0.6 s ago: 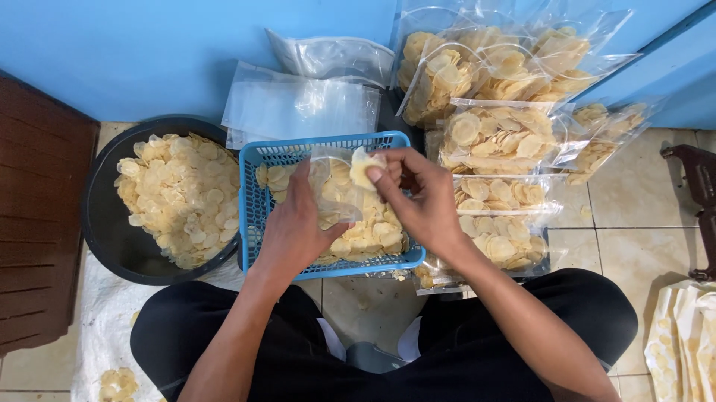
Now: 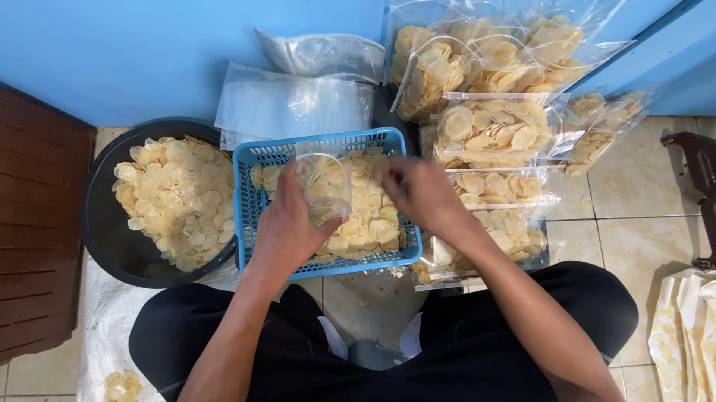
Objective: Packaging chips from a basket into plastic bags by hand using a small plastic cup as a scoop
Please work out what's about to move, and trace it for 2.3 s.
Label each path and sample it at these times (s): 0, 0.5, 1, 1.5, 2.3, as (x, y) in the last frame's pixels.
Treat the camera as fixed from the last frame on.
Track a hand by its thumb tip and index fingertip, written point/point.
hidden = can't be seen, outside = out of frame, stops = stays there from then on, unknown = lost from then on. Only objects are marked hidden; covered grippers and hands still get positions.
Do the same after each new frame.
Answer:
right hand: (381, 184)/(381, 184) (378, 226)/(382, 228) (375, 161)/(367, 151) (385, 204)/(376, 200) (397, 219)/(380, 221)

